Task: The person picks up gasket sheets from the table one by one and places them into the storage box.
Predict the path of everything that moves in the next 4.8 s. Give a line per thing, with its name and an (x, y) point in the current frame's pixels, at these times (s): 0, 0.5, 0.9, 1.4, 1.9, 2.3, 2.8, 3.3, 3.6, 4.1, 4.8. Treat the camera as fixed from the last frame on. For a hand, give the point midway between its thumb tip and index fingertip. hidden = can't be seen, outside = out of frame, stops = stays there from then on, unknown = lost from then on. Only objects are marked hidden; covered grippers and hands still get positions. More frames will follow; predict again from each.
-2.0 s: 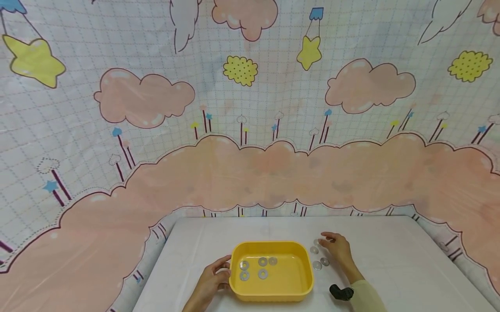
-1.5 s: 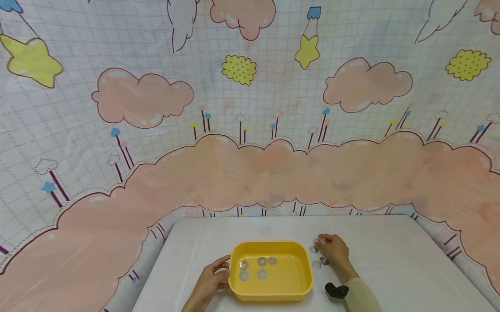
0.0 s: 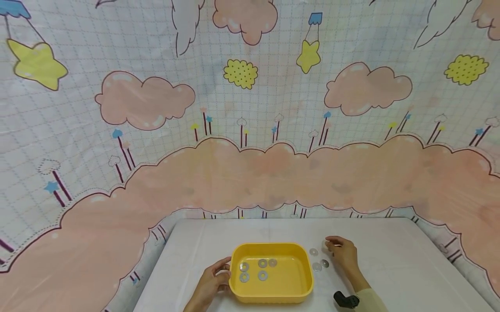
silver metal ring gasket: (326, 248) (324, 242) (319, 240) (312, 241) (301, 246) (290, 252) (283, 257) (277, 260) (276, 264) (271, 271) (271, 271)
right hand: (322, 242) (320, 237) (316, 237) (310, 238) (298, 242) (288, 249) (280, 254) (274, 258) (273, 261) (274, 261) (288, 249)

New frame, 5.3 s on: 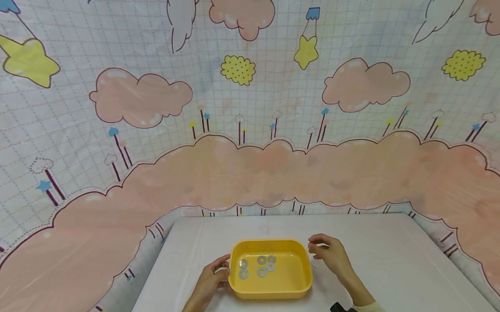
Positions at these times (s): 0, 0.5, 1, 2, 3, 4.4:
right hand: (303, 242) (314, 243) (320, 246) (319, 254) (318, 261) (322, 254)

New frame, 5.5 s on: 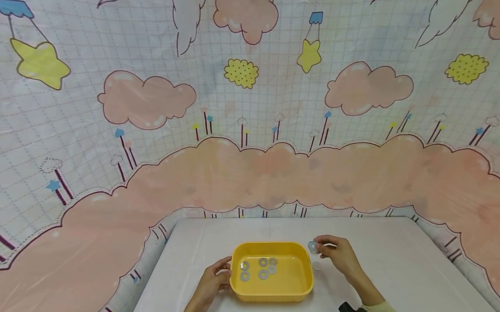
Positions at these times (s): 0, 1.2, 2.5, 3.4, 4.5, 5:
silver metal ring gasket: (312, 247) (275, 257) (256, 283) (255, 287) stops
right hand: (310, 242) (273, 255) (254, 279) (260, 270) (294, 254) (311, 246)

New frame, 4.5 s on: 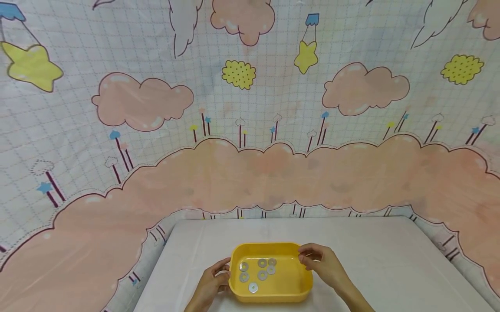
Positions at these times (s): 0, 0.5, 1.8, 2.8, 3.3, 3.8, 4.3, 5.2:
right hand: (292, 254) (309, 246) (315, 243) (308, 248) (307, 250) (309, 251) (312, 248) (314, 240)

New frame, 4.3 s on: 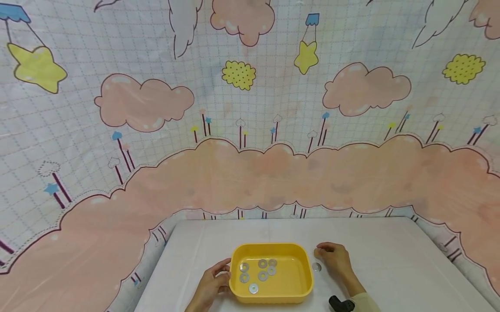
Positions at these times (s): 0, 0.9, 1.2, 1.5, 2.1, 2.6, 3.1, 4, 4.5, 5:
silver metal ring gasket: (317, 253) (318, 245) (318, 245) (311, 247) (298, 253) (287, 261) (277, 266) (267, 280) (268, 286) (268, 290)
right hand: (312, 248) (315, 241) (314, 241) (308, 243) (295, 249) (284, 257) (274, 263) (264, 277) (264, 282) (267, 271)

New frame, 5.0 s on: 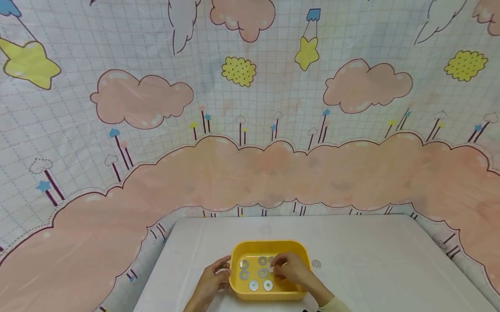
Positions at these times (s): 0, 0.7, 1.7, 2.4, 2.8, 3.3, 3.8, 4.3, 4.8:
silver metal ring gasket: (316, 263) (316, 263) (316, 263) (316, 263) (316, 263) (316, 263) (316, 263) (320, 265) (325, 272)
right hand: (267, 269) (281, 257) (308, 251) (317, 254) (318, 257) (315, 262) (312, 263) (313, 266) (319, 268)

